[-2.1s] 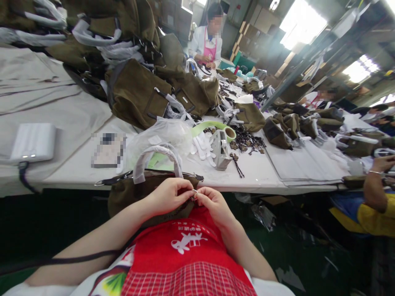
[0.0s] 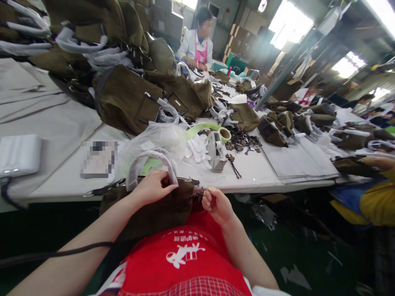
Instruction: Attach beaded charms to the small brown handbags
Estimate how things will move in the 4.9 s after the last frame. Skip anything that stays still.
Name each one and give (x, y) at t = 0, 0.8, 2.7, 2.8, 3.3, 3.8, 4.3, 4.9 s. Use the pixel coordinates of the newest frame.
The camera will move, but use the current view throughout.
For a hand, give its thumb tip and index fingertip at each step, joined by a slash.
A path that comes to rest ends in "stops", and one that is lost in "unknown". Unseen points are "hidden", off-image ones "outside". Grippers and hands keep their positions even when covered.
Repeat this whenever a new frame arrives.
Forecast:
small brown handbag with wrapped handles: (147, 210) (139, 212) (137, 211) (136, 211) (136, 213) (144, 205) stops
beaded charm with metal ring: (199, 194) (167, 200) (161, 195) (160, 194) (162, 193) (168, 194) stops
left hand: (177, 186)/(169, 185) (174, 175)/(166, 184) (160, 197)/(153, 205) (157, 191)/(150, 198) (160, 189)/(156, 192) (152, 187)/(149, 183) (196, 200)/(199, 191) (205, 189)/(205, 171)
right hand: (209, 189)/(212, 199) (172, 196)/(175, 204) (168, 194)/(168, 202) (169, 191)/(167, 201) (161, 192)/(165, 198) (190, 184)/(188, 185) (226, 177)/(224, 174) (236, 169)/(234, 171)

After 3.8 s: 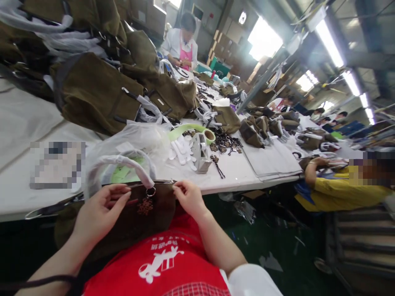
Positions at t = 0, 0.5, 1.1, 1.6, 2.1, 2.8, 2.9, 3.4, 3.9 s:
beaded charm with metal ring: (146, 203) (146, 203) (146, 203) (146, 203) (146, 203) (147, 205) (149, 205) (153, 207) (154, 209)
thin tie string: hidden hidden (218, 171) (235, 187) (181, 210) (155, 199) (156, 200) (155, 202) hidden
left hand: (131, 194)/(127, 190) (181, 204)/(184, 194) (190, 192)/(190, 174) (195, 194)/(201, 177) (159, 223)/(149, 238) (143, 200)/(144, 197) (146, 201)/(148, 196) (156, 204)/(152, 203) (155, 206)/(156, 203)
right hand: (174, 188)/(172, 189) (211, 178)/(208, 176) (220, 170)/(219, 172) (235, 184)/(233, 185) (205, 204)/(202, 199) (165, 199)/(160, 205) (163, 199)/(159, 204) (160, 201)/(157, 206) (159, 200)/(157, 205)

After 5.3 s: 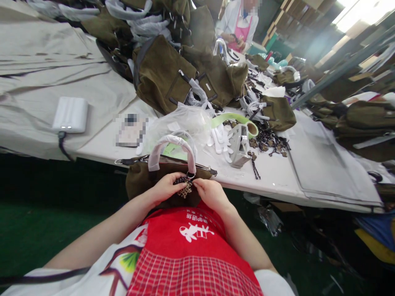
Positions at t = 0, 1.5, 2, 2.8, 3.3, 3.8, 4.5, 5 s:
beaded charm with metal ring: (185, 187) (187, 186) (188, 187) (189, 180) (192, 175) (186, 175) (191, 175) (188, 174)
left hand: (189, 185)/(190, 180) (187, 180)/(190, 179) (186, 180)/(188, 179) (186, 175)/(187, 178) (190, 170)/(188, 176) (182, 168)/(183, 169) (191, 174)/(192, 175) (192, 174)/(193, 174)
right hand: (196, 185)/(192, 185) (194, 185)/(189, 189) (193, 186)/(190, 190) (192, 180)/(188, 186) (191, 179)/(189, 182) (187, 177)/(186, 178) (196, 169)/(194, 169) (191, 169)/(189, 171)

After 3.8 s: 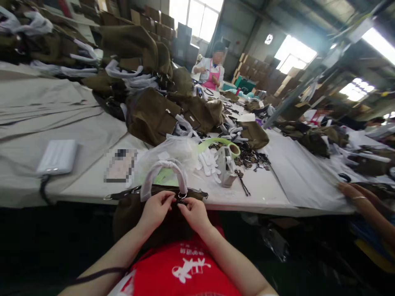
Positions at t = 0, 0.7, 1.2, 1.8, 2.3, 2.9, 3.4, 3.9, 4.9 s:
beaded charm with metal ring: (178, 201) (182, 201) (179, 200) hidden hidden (188, 205) (190, 202) stops
thin tie string: hidden hidden hidden hidden hidden (189, 203) (195, 195) (195, 198) (191, 198)
left hand: (174, 195)/(175, 195) (182, 199)/(183, 200) stops
right hand: (179, 204)/(178, 205) (187, 194)/(185, 194) (182, 195)/(180, 196) (184, 197)/(183, 197) (181, 194)/(183, 193) (197, 202)/(191, 202) (203, 194)/(198, 191) (194, 204)/(192, 191) (190, 205)/(187, 190)

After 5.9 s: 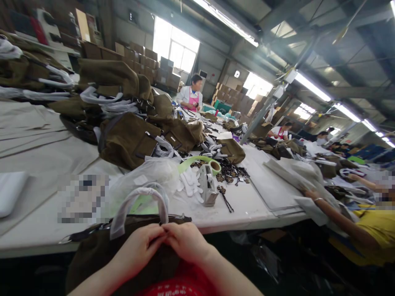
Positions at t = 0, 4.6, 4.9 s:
left hand: (164, 238)/(166, 245) (168, 232)/(165, 237) (167, 233)/(166, 236)
right hand: (165, 239)/(161, 229) (241, 201)/(237, 201) (245, 214)/(246, 211)

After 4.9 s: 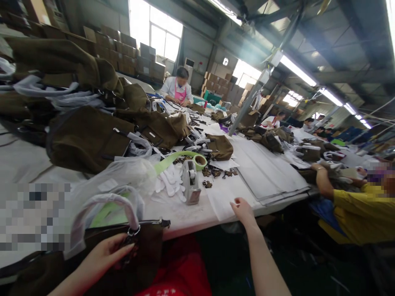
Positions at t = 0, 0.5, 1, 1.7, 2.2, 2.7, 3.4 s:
beaded charm with metal ring: (129, 245) (124, 252) (109, 247) (111, 253) (120, 244) (123, 247) (130, 250)
white tissue wrapping sheet: (227, 199) (223, 198) (117, 285) outside (106, 284) (105, 285) (119, 286)
left hand: (137, 244)/(139, 244) (133, 242)/(133, 242) (125, 228)/(125, 234) (119, 240)/(118, 246) (112, 242)/(100, 224) (112, 224)/(122, 234) (124, 239)/(127, 235)
right hand: (231, 207)/(232, 204) (225, 210)/(225, 208) (136, 248)/(141, 250) (128, 230)/(125, 232) (127, 233)/(129, 229) (130, 234)/(130, 231) (123, 233)/(134, 239)

